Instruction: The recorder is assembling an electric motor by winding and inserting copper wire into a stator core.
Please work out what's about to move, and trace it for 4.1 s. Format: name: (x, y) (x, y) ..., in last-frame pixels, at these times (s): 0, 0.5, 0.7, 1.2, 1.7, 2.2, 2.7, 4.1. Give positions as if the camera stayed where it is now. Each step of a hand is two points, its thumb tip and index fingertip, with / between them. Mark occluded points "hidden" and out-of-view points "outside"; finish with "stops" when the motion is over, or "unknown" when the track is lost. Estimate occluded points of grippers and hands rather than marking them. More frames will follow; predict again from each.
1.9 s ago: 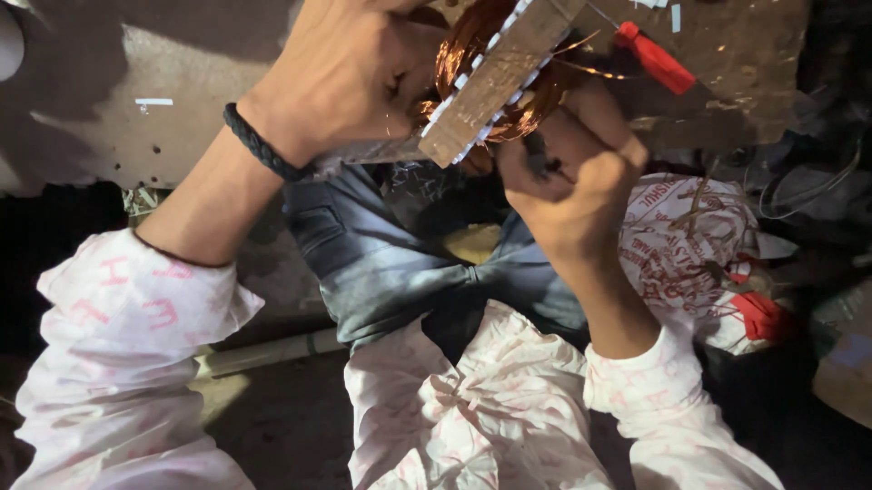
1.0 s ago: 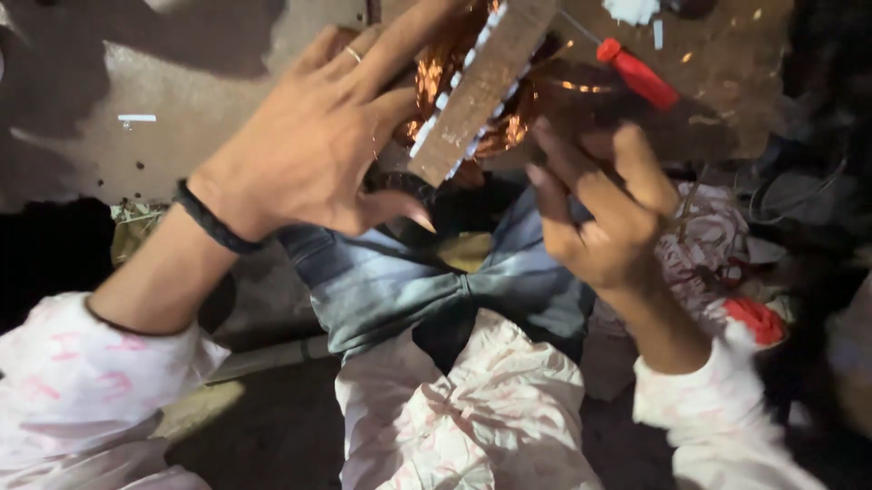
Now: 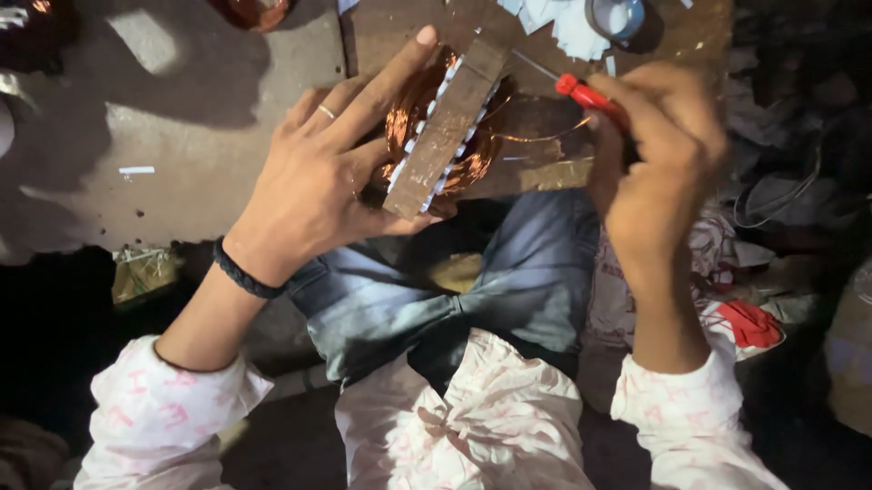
stator core with copper windings: (446, 127) (452, 132) stops
red-handled screwdriver: (571, 87) (464, 63) stops
small white insulation paper piece: hidden (576, 71) (578, 164) (577, 177) (577, 178) (576, 184) (575, 190) hidden
left hand: (416, 226)/(393, 150) (414, 228)/(399, 145) (406, 230)/(407, 153) (420, 217)/(402, 157) (420, 220)/(410, 152) (425, 222)/(410, 153) (435, 218)/(407, 156) (426, 212)/(413, 139)
right hand: (607, 114)/(601, 82) (598, 126)/(578, 93) (582, 187)/(577, 173) (586, 187)/(588, 168) (594, 180)/(591, 174) (581, 191)/(584, 161) (585, 183)/(582, 170) (484, 173)/(475, 144)

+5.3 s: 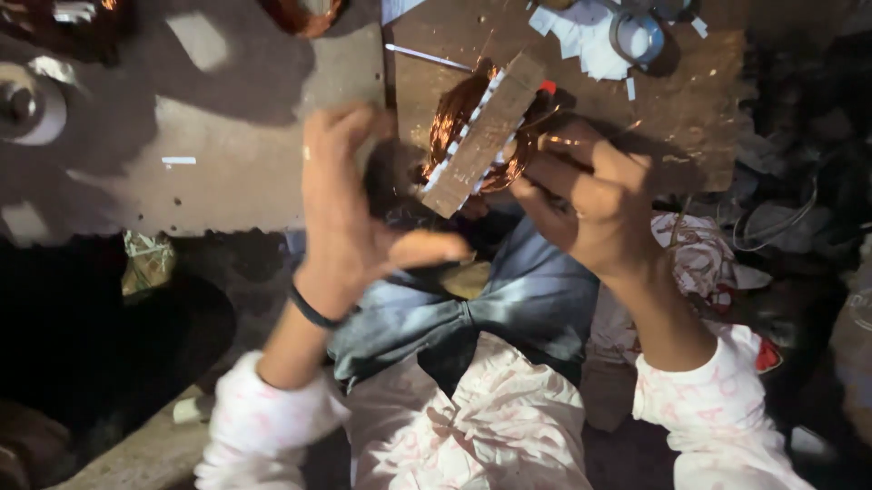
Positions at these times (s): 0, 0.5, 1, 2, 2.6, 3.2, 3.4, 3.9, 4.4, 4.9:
stator core with copper windings: (485, 133) (480, 113) (490, 114) (488, 101) (489, 96) (485, 97) (496, 103) (491, 105) (491, 96) (486, 98)
red-handled screwdriver: (486, 72) (486, 72) (486, 72) (486, 72) (486, 72) (486, 72) (486, 72) (608, 80) (544, 220) (549, 214)
left hand: (467, 247)/(367, 113) (446, 116)/(434, 50) (459, 126)/(454, 86) (446, 106)/(453, 61) (452, 100)/(457, 69) (448, 111)/(453, 81) (457, 121)/(456, 80) (452, 116)/(452, 70) (452, 110)/(448, 68) (446, 111)/(447, 63)
right hand: (516, 182)/(523, 163) (512, 167)/(510, 148) (515, 162)/(510, 139) (507, 162)/(510, 141) (507, 158)/(509, 135) (509, 152)/(507, 134) (517, 164)/(514, 143) (650, 105)/(638, 70) (541, 225)/(540, 210) (532, 194)/(515, 154)

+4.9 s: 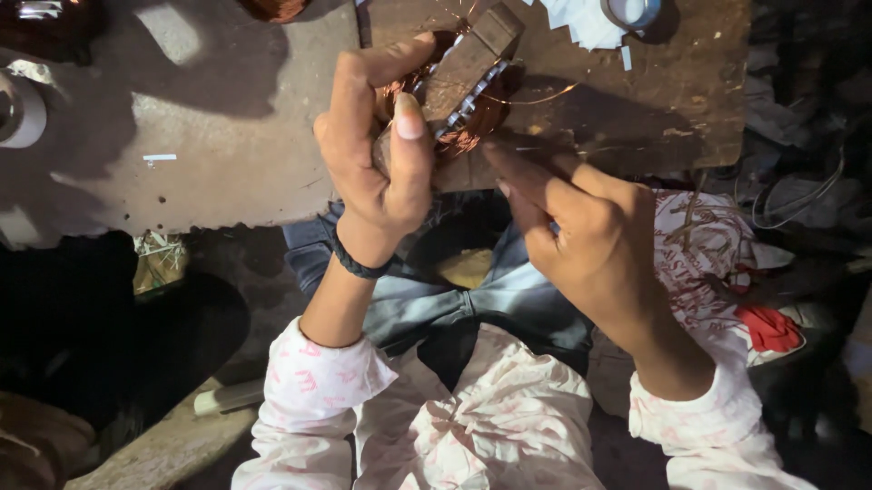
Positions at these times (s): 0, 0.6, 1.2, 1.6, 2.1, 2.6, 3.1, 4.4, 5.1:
red-handled screwdriver: (540, 204) (547, 194) (545, 200) (553, 197) (545, 202) hidden hidden (507, 187) (512, 187)
right hand: (512, 184)/(490, 144) (512, 176)/(532, 186) (509, 179)/(533, 196) (520, 171)/(495, 130) (506, 177)/(488, 141) (512, 171)/(481, 133) (514, 203)/(529, 199) (474, 137)/(471, 128) (487, 149)/(476, 130)

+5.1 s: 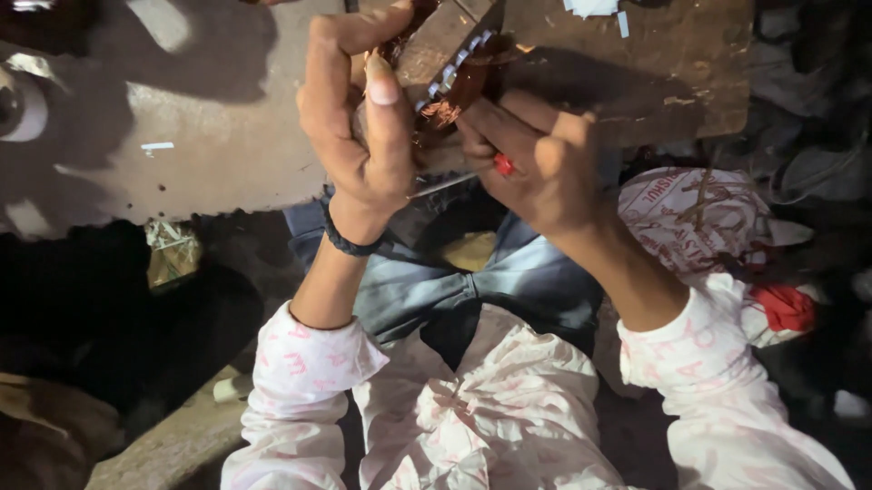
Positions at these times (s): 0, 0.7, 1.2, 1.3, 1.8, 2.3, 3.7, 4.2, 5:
stator core with copper windings: (433, 56) (425, 76) (412, 85) (411, 85) (401, 87) (388, 76) (424, 97) stops
red-handled screwdriver: (501, 165) (546, 196) (549, 182) (547, 185) (538, 179) (529, 173) hidden hidden (613, 204)
left hand: (380, 68)/(387, 26) (404, 144)/(337, 25) (338, 86)/(344, 81) (339, 92)/(346, 89) (372, 110)/(370, 82) (371, 114)/(345, 76) (398, 140)/(281, 74) (418, 133)/(268, 71) (420, 152)/(277, 55)
right hand: (479, 130)/(467, 110) (510, 217)/(527, 158) (519, 167)/(496, 133) (508, 163)/(491, 130) (519, 168)/(479, 129) (503, 167)/(483, 132) (502, 173)/(501, 166) (514, 190)/(508, 171) (599, 193)/(588, 158)

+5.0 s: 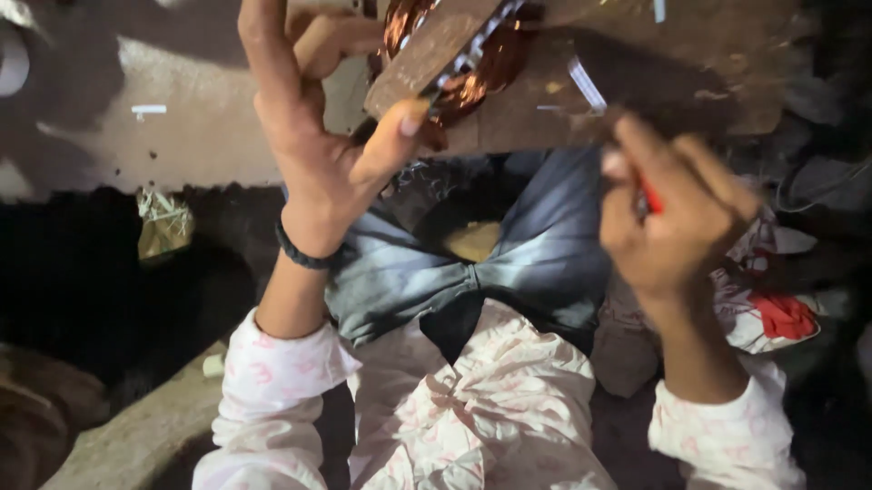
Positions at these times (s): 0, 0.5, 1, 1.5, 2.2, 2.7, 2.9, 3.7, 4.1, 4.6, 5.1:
stator core with copper windings: (444, 41) (447, 43) (443, 31) (438, 34) (448, 35) (469, 7) (473, 70) (484, 45) (476, 50) (474, 61) (470, 56)
red-handled screwdriver: (640, 180) (607, 1) stops
left hand: (432, 106)/outside (407, 83)/outside (395, 59)/outside (411, 142)/outside (426, 157)/outside (425, 22)/outside outside (622, 29)/outside (610, 29)/outside (607, 15)/(537, 1) (574, 14)/outside
right hand: (625, 166)/(618, 126) (499, 109)/(501, 84) (497, 88)/(490, 77) (490, 87)/(489, 87) (517, 114)/(492, 92) (517, 96)/(498, 70) (603, 76)/(627, 10) (483, 214)/(480, 131) (433, 261)/(447, 163) (463, 137)/(463, 144) (501, 116)/(493, 96)

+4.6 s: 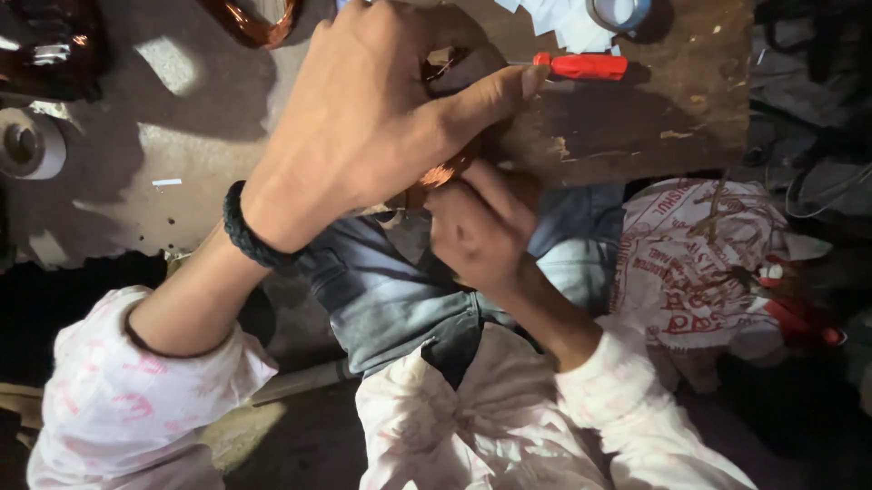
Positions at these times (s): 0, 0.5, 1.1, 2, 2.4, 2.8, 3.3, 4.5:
stator core with copper windings: (436, 120) (432, 116) (435, 111) (418, 122) (437, 133) (420, 129) (433, 135) (455, 147)
left hand: (525, 83)/(475, 73) (501, 83)/(443, 43) (508, 82)/(448, 26) (217, 195)/(148, 70) (534, 237)/(331, 97) (405, 237)/(429, 31) (413, 249)/(369, 164) (430, 228)/(405, 173)
right hand: (435, 183)/(435, 189) (467, 162)/(457, 146) (458, 159)/(452, 153) (605, 217)/(631, 172) (469, 292)/(498, 227) (573, 97)/(567, 59) (515, 179)/(491, 156) (527, 190)/(508, 168)

